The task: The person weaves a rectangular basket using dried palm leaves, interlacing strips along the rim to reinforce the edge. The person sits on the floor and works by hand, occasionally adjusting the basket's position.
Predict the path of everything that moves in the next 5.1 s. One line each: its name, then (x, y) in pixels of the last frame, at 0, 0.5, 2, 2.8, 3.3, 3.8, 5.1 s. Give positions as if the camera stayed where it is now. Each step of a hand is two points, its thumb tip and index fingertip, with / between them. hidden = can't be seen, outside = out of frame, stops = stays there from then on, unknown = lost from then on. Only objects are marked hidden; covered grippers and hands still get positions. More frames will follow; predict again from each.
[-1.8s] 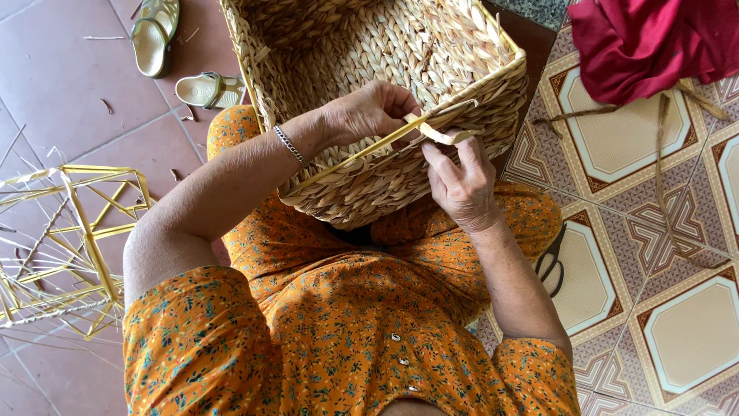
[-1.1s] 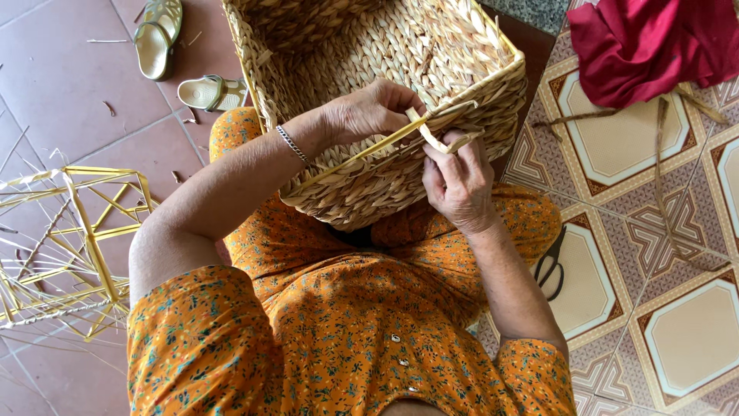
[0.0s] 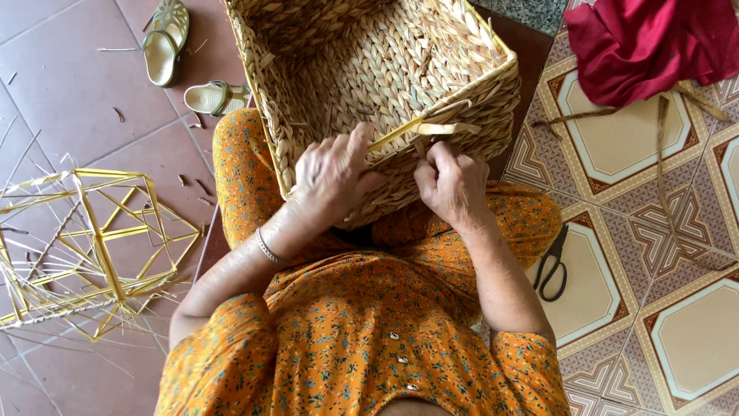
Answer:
rectangular woven basket: (369, 92) (371, 87) (372, 73) (372, 69) (370, 62) (370, 64) (377, 60)
dried palm leaf strip: (432, 131) (402, 157) (398, 155) (433, 175) (402, 183) (390, 149) (395, 44)
left hand: (384, 178)/(367, 137) (366, 149)/(342, 134) (358, 94)/(337, 79) (387, 135)/(399, 104) (401, 158)/(405, 126) (385, 110)/(389, 102) (373, 35)/(382, 58)
right hand: (428, 163)/(432, 173) (413, 203)/(415, 211) (387, 137)/(398, 163) (434, 173)/(436, 190) (410, 92)/(407, 82) (408, 86)/(404, 80) (411, 127)/(411, 100)

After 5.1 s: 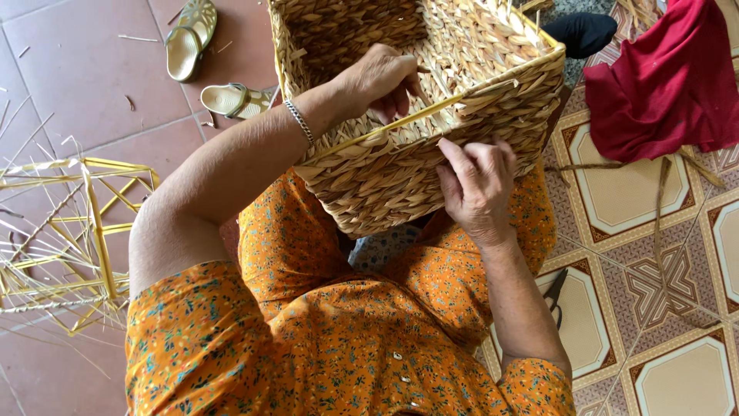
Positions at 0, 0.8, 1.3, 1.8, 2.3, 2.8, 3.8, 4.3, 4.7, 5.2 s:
dried palm leaf strip: (432, 83) (410, 75) (405, 78) (429, 73) (435, 84) (431, 89) (434, 93) (438, 137) (443, 198) (427, 208)
left hand: (412, 72)/(417, 94) (400, 47)/(409, 66) (403, 45)/(404, 23) (412, 63)/(412, 80) (436, 128)/(431, 120) (432, 126)/(427, 123) (439, 127)/(435, 129) (420, 113)/(429, 95) (416, 198)/(440, 172) (417, 227)/(438, 210)
right hand: (438, 164)/(445, 141) (443, 144)/(454, 140) (460, 143)/(461, 138) (450, 159)/(438, 143) (447, 164)/(437, 144) (449, 163)/(438, 140) (444, 163)/(441, 149) (449, 153)/(454, 155) (465, 245)/(467, 249) (442, 136)/(437, 122)

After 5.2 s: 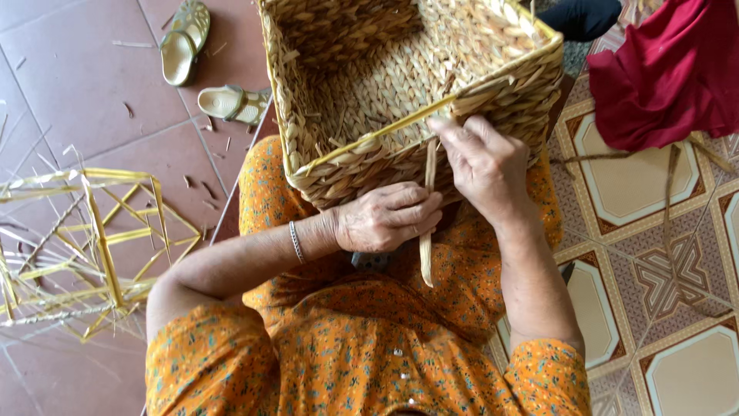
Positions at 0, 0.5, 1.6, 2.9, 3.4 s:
dried palm leaf strip: (428, 208) (398, 181) (425, 53) (402, 61) (425, 87)
left hand: (419, 228)/(439, 210) (394, 212)/(405, 193) (397, 44)/(412, 23) (387, 60)/(399, 47) (421, 107)/(425, 105)
right hand: (442, 133)/(436, 120) (447, 131)/(442, 117) (426, 152)/(435, 117) (435, 162)/(437, 136) (434, 165)/(437, 138)

